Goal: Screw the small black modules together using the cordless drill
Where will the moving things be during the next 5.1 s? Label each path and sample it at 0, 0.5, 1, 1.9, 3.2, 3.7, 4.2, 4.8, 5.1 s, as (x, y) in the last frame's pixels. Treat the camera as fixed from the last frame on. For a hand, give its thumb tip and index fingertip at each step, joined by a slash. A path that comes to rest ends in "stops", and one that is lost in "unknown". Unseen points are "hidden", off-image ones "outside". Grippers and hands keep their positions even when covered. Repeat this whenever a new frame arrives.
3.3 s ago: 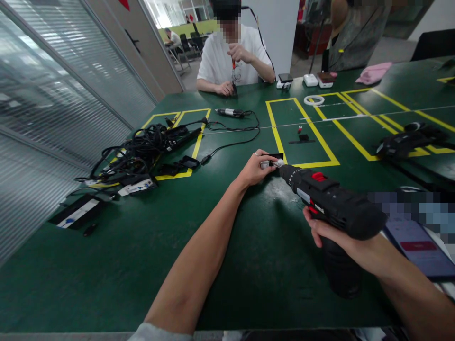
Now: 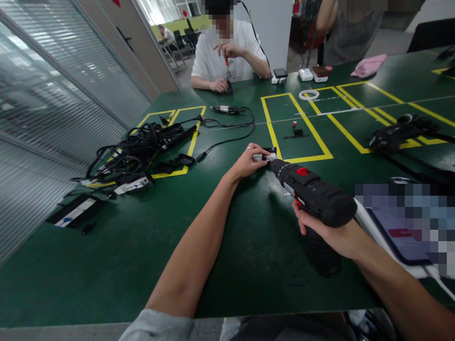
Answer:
right hand: (294, 213)/(301, 224) (295, 215)/(300, 224) (294, 215)/(298, 222) (295, 215)/(300, 224) (294, 213)/(297, 218) stops

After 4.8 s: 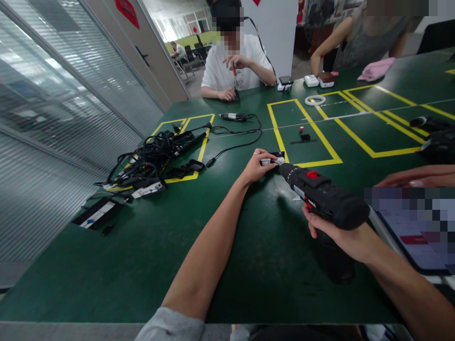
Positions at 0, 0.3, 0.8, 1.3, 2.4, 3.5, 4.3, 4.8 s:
black and red cordless drill: (329, 204) (329, 203) (328, 203) (328, 203) (327, 199) (317, 198) stops

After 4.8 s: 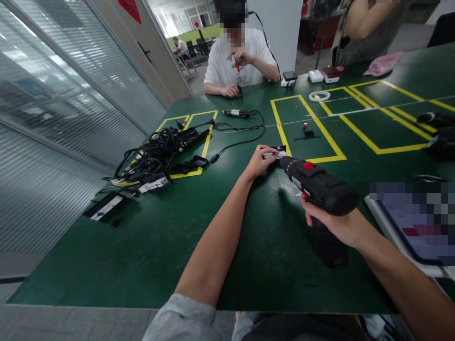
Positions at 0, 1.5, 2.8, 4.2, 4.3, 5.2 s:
black and red cordless drill: (323, 191) (323, 192) (330, 198) stops
right hand: (301, 206)/(312, 223) (300, 205)/(309, 221) (306, 210)/(304, 209) stops

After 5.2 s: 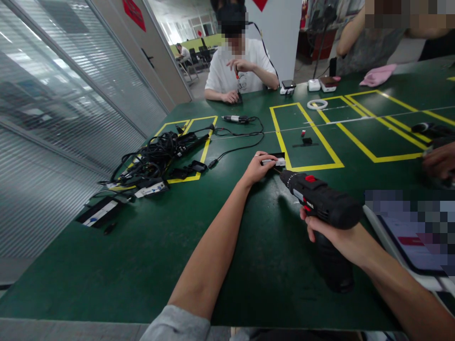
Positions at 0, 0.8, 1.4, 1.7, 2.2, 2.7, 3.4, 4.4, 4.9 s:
right hand: (304, 217)/(303, 217) (304, 217)/(303, 219) (301, 215)/(306, 227) (300, 215)/(300, 220) (299, 215)/(305, 229) (300, 216)/(304, 228) (300, 215)/(300, 221) (300, 217)/(303, 225) (300, 216)/(304, 228)

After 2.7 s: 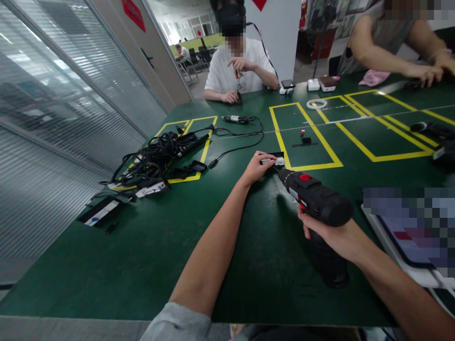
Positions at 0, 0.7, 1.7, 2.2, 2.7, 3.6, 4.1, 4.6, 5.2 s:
right hand: (298, 216)/(303, 227) (299, 215)/(299, 220) (298, 216)/(301, 224) (298, 215)/(302, 227) (298, 213)/(304, 228) (299, 217)/(298, 218) (299, 215)/(298, 219) (300, 214)/(299, 218) (298, 213)/(301, 221)

